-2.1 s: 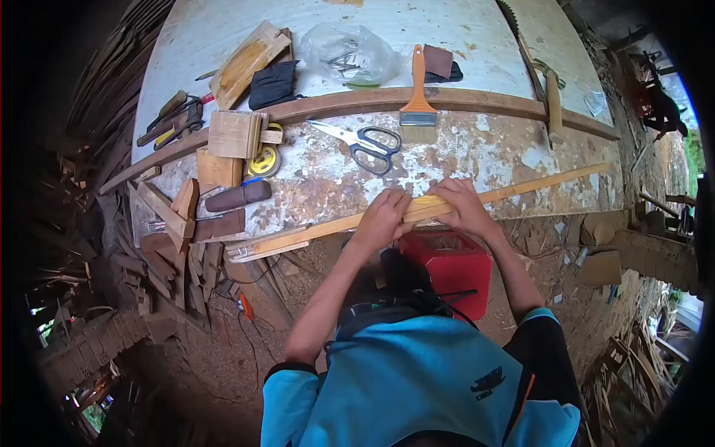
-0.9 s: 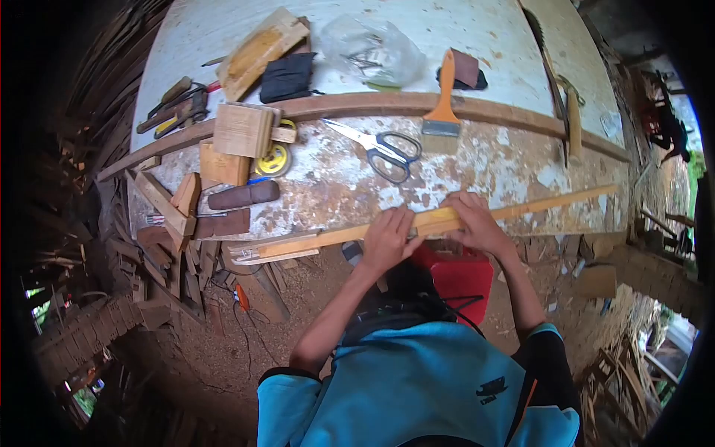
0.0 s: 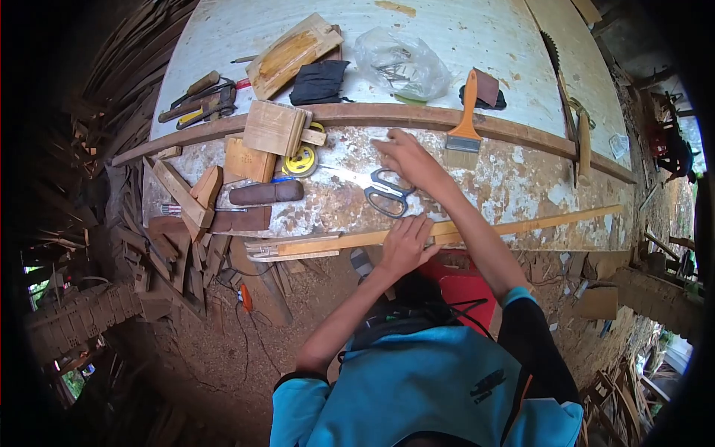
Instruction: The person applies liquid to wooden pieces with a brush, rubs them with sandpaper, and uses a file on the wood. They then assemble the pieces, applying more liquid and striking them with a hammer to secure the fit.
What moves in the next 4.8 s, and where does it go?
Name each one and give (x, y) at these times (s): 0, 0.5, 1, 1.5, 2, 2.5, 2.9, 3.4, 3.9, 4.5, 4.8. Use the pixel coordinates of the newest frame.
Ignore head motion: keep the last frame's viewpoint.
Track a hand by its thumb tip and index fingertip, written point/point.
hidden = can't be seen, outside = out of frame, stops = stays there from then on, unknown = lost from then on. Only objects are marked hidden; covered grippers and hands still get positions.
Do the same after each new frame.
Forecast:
wooden stick with forked slatted end: (352, 240) (359, 239) (355, 241) (356, 241) (363, 240) (365, 241) (362, 239) (393, 233) (393, 232) (388, 236) (364, 235)
plain long wooden strip: (530, 225) (534, 225) (529, 228) (530, 228) (539, 229) (547, 224) (550, 221) (551, 215) (553, 212) stops
left hand: (436, 245)/(430, 221) (435, 245)/(432, 222) (435, 246)/(432, 223) (435, 248)/(432, 222) (438, 247)/(433, 224) (444, 240)/(428, 228) (445, 238)/(434, 234) (447, 230)/(438, 229) (448, 223)/(435, 228) (446, 221)/(431, 227) (444, 243)/(455, 208)
right hand: (386, 163)/(377, 149) (413, 173)/(416, 170) (447, 237)/(446, 233) (456, 249)/(454, 232) (455, 260)/(461, 231) (470, 238)/(472, 218) (474, 243)/(473, 216) (471, 236)/(480, 219) (474, 232)/(479, 213) stops

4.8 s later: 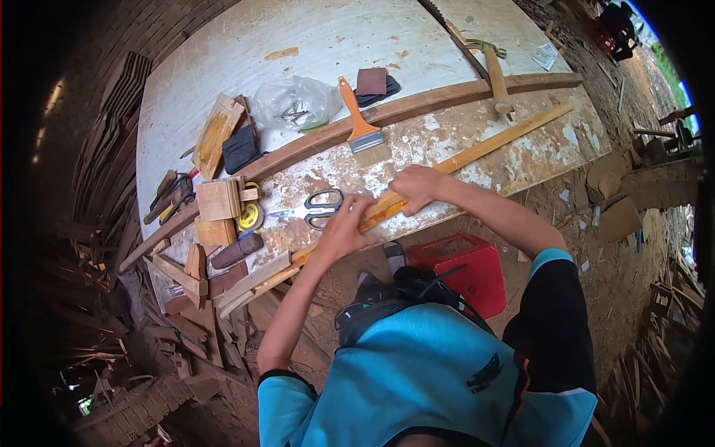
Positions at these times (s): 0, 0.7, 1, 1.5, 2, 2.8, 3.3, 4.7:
plain long wooden strip: (476, 151) (480, 154) (478, 152) (474, 152) (471, 154) (473, 160) (465, 164) (463, 149)
left hand: (378, 234)/(372, 200) (381, 230)/(379, 205) (382, 227)/(378, 204) (387, 227)/(378, 201) (388, 224)/(376, 203) stops
right hand: (411, 211)/(406, 195) (415, 214)/(398, 191) (411, 213)/(401, 192) (407, 213)/(398, 190) (406, 214)/(397, 189) (399, 210)/(392, 188) (323, 193)/(308, 188) (395, 204)/(394, 201)

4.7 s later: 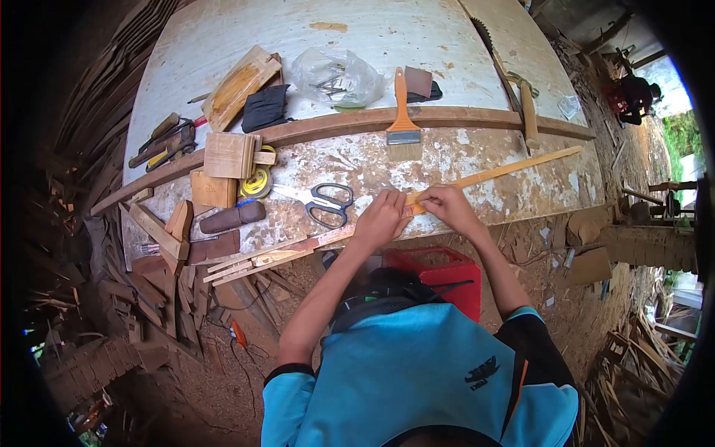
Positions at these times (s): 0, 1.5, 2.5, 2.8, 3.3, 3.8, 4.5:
wooden stick with forked slatted end: (318, 240) (321, 239) (320, 241) (314, 243) (305, 239) (312, 220) (318, 242)
plain long wooden strip: (499, 171) (503, 170) (503, 171) (500, 173) (476, 193) (478, 182) (519, 181)
right hand: (424, 205)/(423, 201) (428, 232)/(435, 202) (409, 233)/(415, 207) (406, 236)/(408, 212) (402, 242)/(408, 207) (425, 217)/(421, 187) (425, 221)/(421, 197)

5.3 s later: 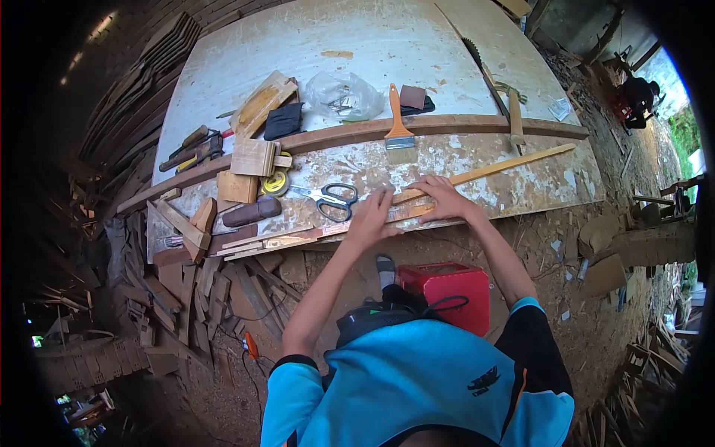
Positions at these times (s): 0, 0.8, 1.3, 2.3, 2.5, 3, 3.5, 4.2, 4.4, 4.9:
wooden stick with forked slatted end: (328, 231) (326, 236) (331, 203) (323, 113) (297, 55) (277, 85) (248, 107) (235, 111) (235, 107) (231, 111)
plain long wooden strip: (489, 169) (482, 168) (488, 160) (499, 179) stops
orange-handled paintbrush: (398, 127) (398, 127) (398, 127) (398, 127) (398, 109) outside outside outside (224, 27) (192, 52)
left hand: (401, 229)/(394, 193) (378, 228)/(377, 215) (350, 215)/(343, 193) (327, 112)/(329, 125) (276, 42)/(318, 67) (250, 53)/(291, 72) (216, 64)/(262, 75) (200, 71)/(247, 81) (202, 66)/(248, 76) (196, 65)/(240, 75)
right hand: (422, 223)/(411, 188) (427, 226)/(427, 200) (466, 171)/(469, 158) (398, 116)/(408, 103) (385, 102)/(392, 99) outside (232, 13)/(234, 14) outside outside/(242, 13) (196, 70)/(200, 45)

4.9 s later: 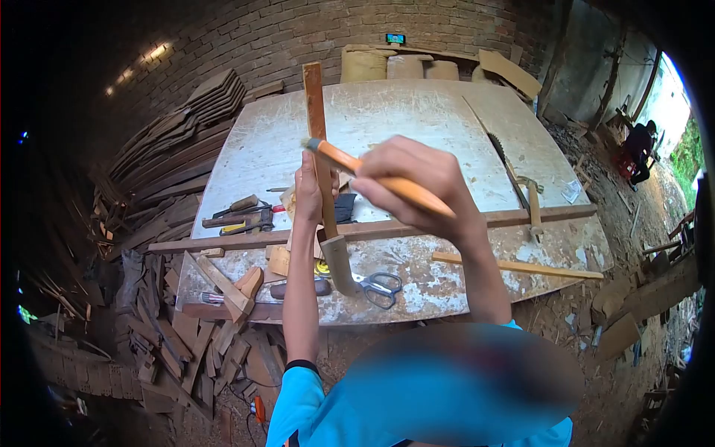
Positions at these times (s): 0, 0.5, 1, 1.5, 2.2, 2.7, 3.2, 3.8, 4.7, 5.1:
wooden stick with forked slatted end: (326, 203) (335, 205) (326, 206) (292, 214) (297, 215) (300, 217) (301, 220) (278, 225) (274, 252) (279, 247)
orange-handled paintbrush: (357, 168) (366, 193) (365, 180) (367, 285) (386, 287) (387, 287) (387, 286) (397, 290) (377, 283) (340, 231)
left hand: (300, 152)/(335, 172) (307, 153)/(344, 167) (297, 159)/(331, 166) (262, 178)/(281, 183) (272, 164)/(275, 173) (275, 161)/(278, 173) (275, 164)/(276, 174) (223, 164)/(234, 177) (215, 218)/(261, 222) (226, 206)/(261, 201)
right hand: (358, 184)/(366, 164) (379, 204)/(374, 183) (373, 216)/(366, 206) (380, 297)/(374, 292) (361, 295)/(352, 274) (360, 293)/(352, 272) (360, 292)/(355, 273) (374, 299)/(370, 286) (380, 255)/(378, 271) (381, 222)/(372, 232)

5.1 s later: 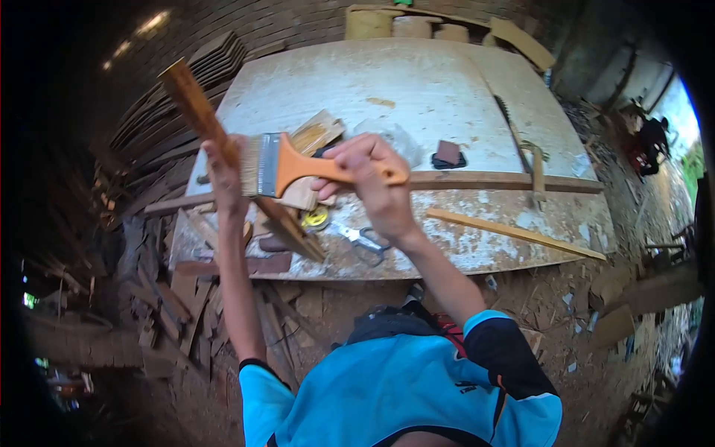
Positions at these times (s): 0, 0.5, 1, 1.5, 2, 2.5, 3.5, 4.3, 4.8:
wooden stick with forked slatted end: (251, 190) (269, 177) (267, 182) (280, 175) (322, 165) (363, 233) (329, 235) (333, 231) (334, 232)
orange-handled paintbrush: (304, 165) (319, 182) (406, 234) (517, 251) (466, 249) (471, 226) (355, 191) (395, 215) (416, 213)
left hand: (196, 148)/(236, 144) (220, 134)/(260, 125) (215, 155)/(265, 147) (230, 142)/(274, 143) (347, 163)/(338, 162) (369, 240)/(365, 228) (343, 235)/(340, 237) stops
right hand: (348, 154)/(339, 167) (334, 187)/(341, 186) (416, 229)/(416, 224) (534, 248)/(535, 242) (467, 252)/(463, 235) (462, 227)/(461, 221) (357, 198)/(350, 196) (395, 222)/(393, 224) (413, 219)/(411, 219)

